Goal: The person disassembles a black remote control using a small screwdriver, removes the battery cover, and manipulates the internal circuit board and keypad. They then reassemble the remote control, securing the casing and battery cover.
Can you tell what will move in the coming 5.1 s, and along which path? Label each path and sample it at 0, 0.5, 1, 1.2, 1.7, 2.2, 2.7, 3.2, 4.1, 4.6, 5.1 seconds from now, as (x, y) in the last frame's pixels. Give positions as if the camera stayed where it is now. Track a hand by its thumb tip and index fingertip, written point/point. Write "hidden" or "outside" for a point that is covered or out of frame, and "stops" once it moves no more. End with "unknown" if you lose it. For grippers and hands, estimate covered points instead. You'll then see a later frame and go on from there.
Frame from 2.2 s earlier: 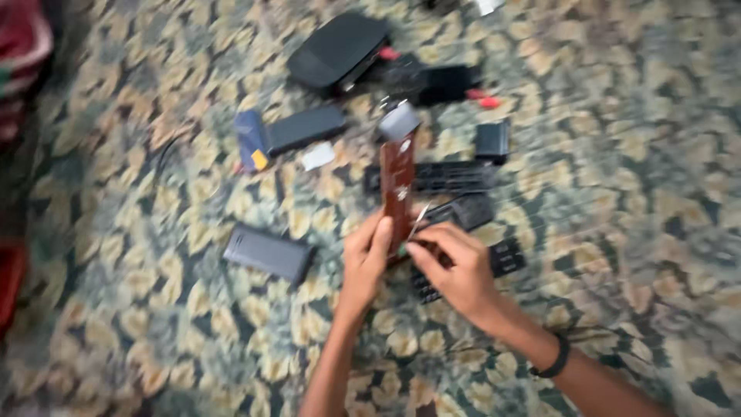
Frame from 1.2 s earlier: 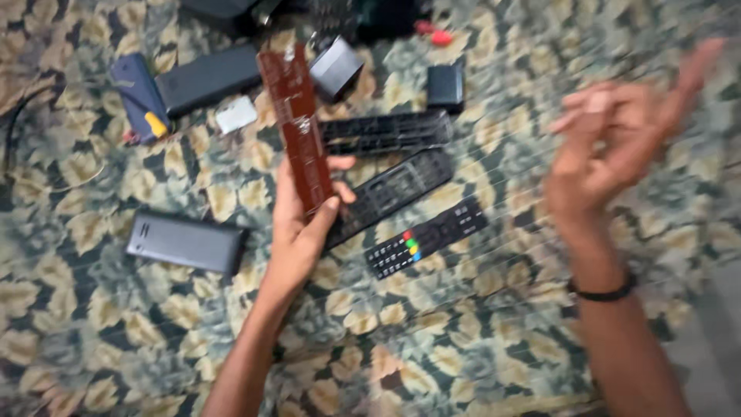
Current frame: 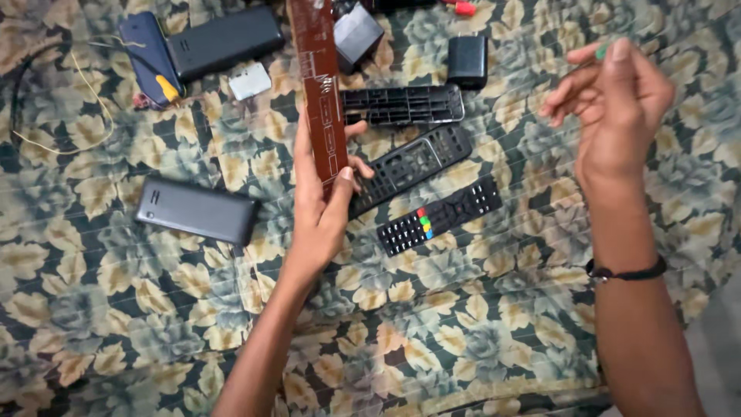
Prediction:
green and brown circuit board: (321, 93) (310, 108) (366, 105) (355, 126) (254, 99) (380, 69) (359, 103) (334, 139) (356, 138) (348, 154) (351, 167)
small green-handled screwdriver: (601, 53) (536, 81) (538, 75) (535, 73) (527, 70) (536, 61) stops
black remote back casing: (396, 105) (396, 105) (396, 105) (396, 105) (396, 105) (402, 99) (388, 115) (368, 146) (367, 154) (350, 168) (348, 159)
left hand: (343, 166)/(303, 102) (320, 150)/(300, 107) (332, 171)/(334, 118) (353, 184)/(329, 130) (246, 151)/(241, 129) (359, 122)/(379, 77) (349, 159)/(345, 113) (322, 198)/(317, 144) (279, 192)/(316, 155) (309, 205)/(321, 176) (316, 215)/(314, 176)
right hand: (617, 48)/(571, 72) (557, 67)/(526, 114) (558, 53)/(527, 94) (544, 56)/(541, 56) (516, 92)/(533, 56) (441, 122)/(440, 97) (446, 128)/(441, 116) (429, 149)/(419, 139) (432, 144)/(425, 107) (418, 155)/(412, 110) (434, 136)/(435, 73)

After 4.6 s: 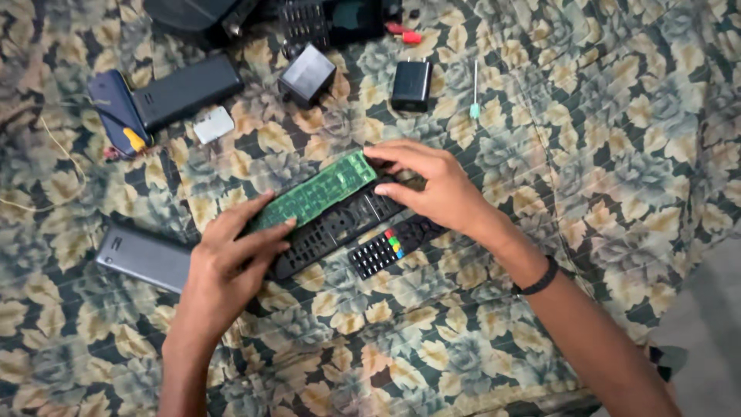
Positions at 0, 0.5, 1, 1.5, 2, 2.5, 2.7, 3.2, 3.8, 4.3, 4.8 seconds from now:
green and brown circuit board: (313, 197) (317, 208) (312, 207) (313, 205) (307, 201) (312, 203) (313, 202) (322, 193) (317, 207) (323, 208) (323, 209)
left hand: (282, 248)/(288, 220) (287, 256)/(281, 221) (285, 249)/(278, 213) (286, 243)/(280, 210) (278, 243)/(267, 203) (272, 242)/(275, 219) (272, 244)/(275, 220) (282, 240)/(291, 221) (285, 254)/(286, 223) (291, 246)/(279, 199) (274, 238)/(271, 216)
right hand: (380, 190)/(366, 151) (391, 172)/(384, 116) (379, 197)/(365, 150) (374, 204)/(365, 141) (374, 197)/(368, 130) (375, 197)/(375, 130) (374, 198)/(374, 132) (378, 192)/(380, 128) (375, 200)/(363, 150) (376, 198)/(365, 159) (379, 198)/(378, 181)

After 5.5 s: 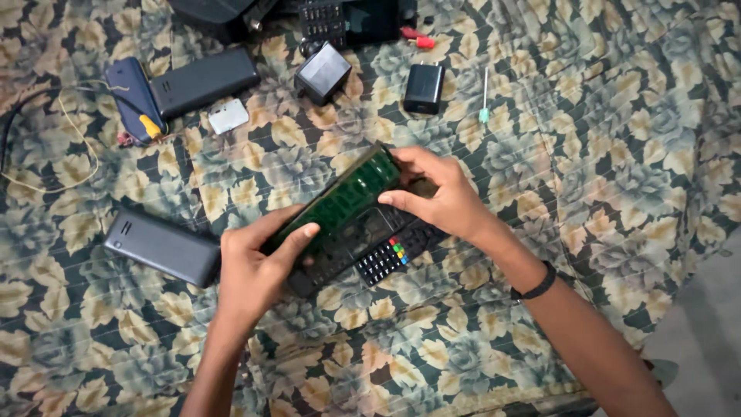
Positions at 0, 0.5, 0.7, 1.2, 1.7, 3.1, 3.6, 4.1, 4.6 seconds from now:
green and brown circuit board: (333, 205) (288, 189) (292, 192) (342, 185) (340, 174) (343, 190) stops
black remote back casing: (326, 197) (282, 188) (286, 190) (337, 178) (334, 171) hidden hidden hidden hidden
black remote front casing with button holes: (347, 246) (351, 250) (361, 243) (376, 196) (354, 188) (345, 188) (343, 194) stops
left hand: (311, 230)/(307, 212) (290, 232)/(273, 190) (296, 236)/(264, 179) (289, 217)/(298, 186) (323, 238)/(281, 180) (315, 241)/(278, 199) (314, 245)/(279, 198) stops
right hand: (385, 199)/(383, 163) (393, 240)/(380, 202) (396, 231)/(396, 207) (430, 172)/(421, 152) (403, 186)/(398, 133) (394, 184)/(387, 130) (399, 189)/(389, 137) (403, 185)/(390, 140) (406, 188)/(393, 145)

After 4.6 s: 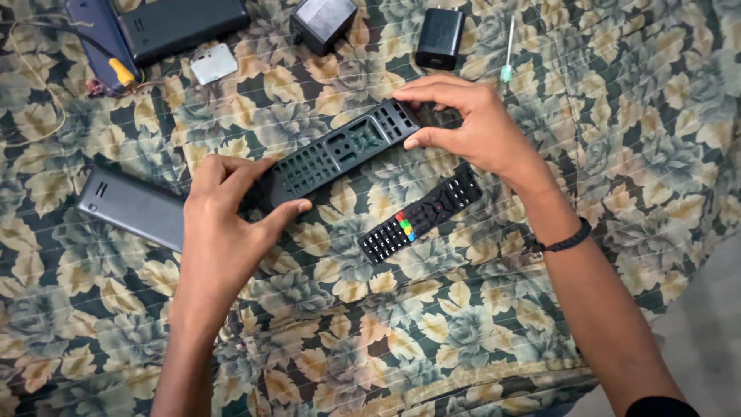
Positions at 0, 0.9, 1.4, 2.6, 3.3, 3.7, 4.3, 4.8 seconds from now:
black remote back casing: hidden hidden hidden (361, 169) (357, 165) (346, 165) (355, 173) (362, 172)
black remote front casing with button holes: (339, 153) (339, 154) (343, 161) (365, 177) (359, 178) (351, 174) hidden hidden
left hand: (305, 208)/(270, 158) (304, 208)/(271, 156) (308, 212)/(274, 166) (299, 205)/(289, 203) (303, 195)/(296, 176) (302, 195)/(301, 170) (339, 201)/(332, 156) (345, 195)/(346, 157)
right hand: (410, 147)/(398, 96) (409, 161)/(390, 110) (404, 168)/(396, 111) (403, 173)/(402, 143) (405, 164)/(399, 140) (386, 168)/(381, 137) (373, 179)/(377, 156) (369, 179)/(378, 160)

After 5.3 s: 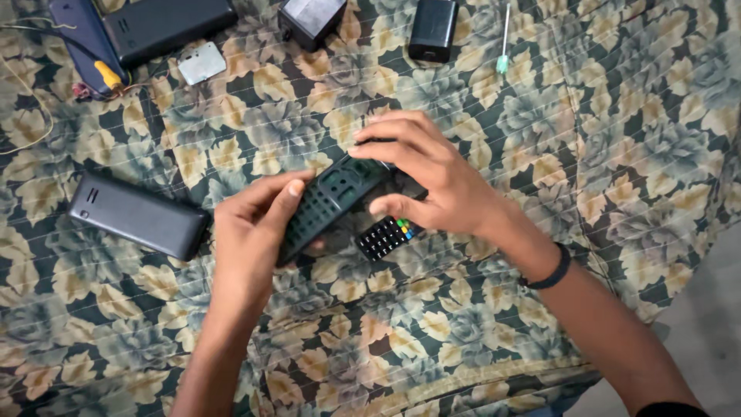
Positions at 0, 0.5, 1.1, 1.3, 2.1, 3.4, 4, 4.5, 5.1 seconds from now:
small green-handled screwdriver: (505, 39) (505, 39) (505, 39) (505, 39) (505, 39) (494, 50) (498, 93) (456, 130) (451, 132)
black remote back casing: (351, 176) (343, 174) (346, 179) (351, 167) (346, 157) hidden hidden hidden (344, 154)
black remote front casing with button holes: (330, 199) (343, 183) (348, 187) (353, 175) hidden (349, 164) (348, 164) (353, 153) (342, 147)
left hand: (295, 187)/(310, 177) (323, 206)/(309, 170) (312, 198)/(311, 179) (311, 189)/(304, 167) (309, 200)/(276, 153) (313, 199)/(275, 148) (313, 201)/(275, 154) (319, 213)/(289, 162) (302, 198)/(281, 163)
right hand: (374, 215)/(359, 157) (377, 175)/(381, 153) (376, 168)/(381, 157) (384, 153)/(380, 123) (404, 161)/(401, 103) (486, 83)/(488, 56) (500, 62)/(495, 67) (430, 132)/(431, 93) (449, 139)/(466, 137)

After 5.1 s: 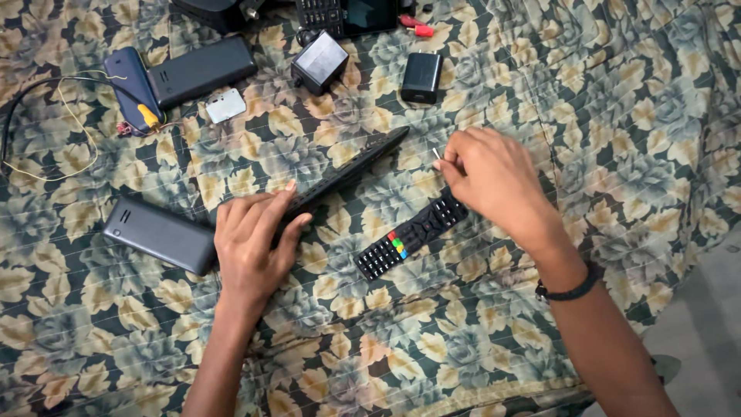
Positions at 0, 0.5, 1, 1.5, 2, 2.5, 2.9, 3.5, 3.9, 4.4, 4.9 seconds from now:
small green-handled screwdriver: (440, 159) (429, 158) (416, 156) (422, 156) (422, 160) (418, 165) (432, 155) (447, 136) (443, 146) stops
black remote front casing with button holes: (344, 171) (345, 173) (348, 175) (349, 175) (352, 178) (354, 176) (351, 176) (365, 184) (349, 183) stops
black rubber keypad with coloured buttons: (411, 235) (411, 235) (411, 235) (411, 235) (411, 235) (411, 235) (411, 235) (411, 235) (406, 242) (402, 243) (386, 217)
left hand: (307, 218)/(289, 185) (305, 217)/(293, 188) (309, 219)/(299, 196) (308, 220)/(300, 194) (309, 220)/(303, 193) (309, 218)/(303, 193) (312, 223)/(306, 195) (309, 225)/(308, 196) (301, 226)/(296, 197) (309, 231)/(291, 196) (379, 253)/(379, 211)
right hand: (439, 165)/(454, 163) (442, 156)/(448, 154) (413, 157)/(414, 149) (420, 159)/(417, 151) (419, 160)/(421, 161) (414, 164)/(419, 168) (422, 152)/(428, 155) (437, 132)/(441, 130) (438, 203)/(442, 196) (422, 232)/(424, 221) (406, 223)/(397, 201)

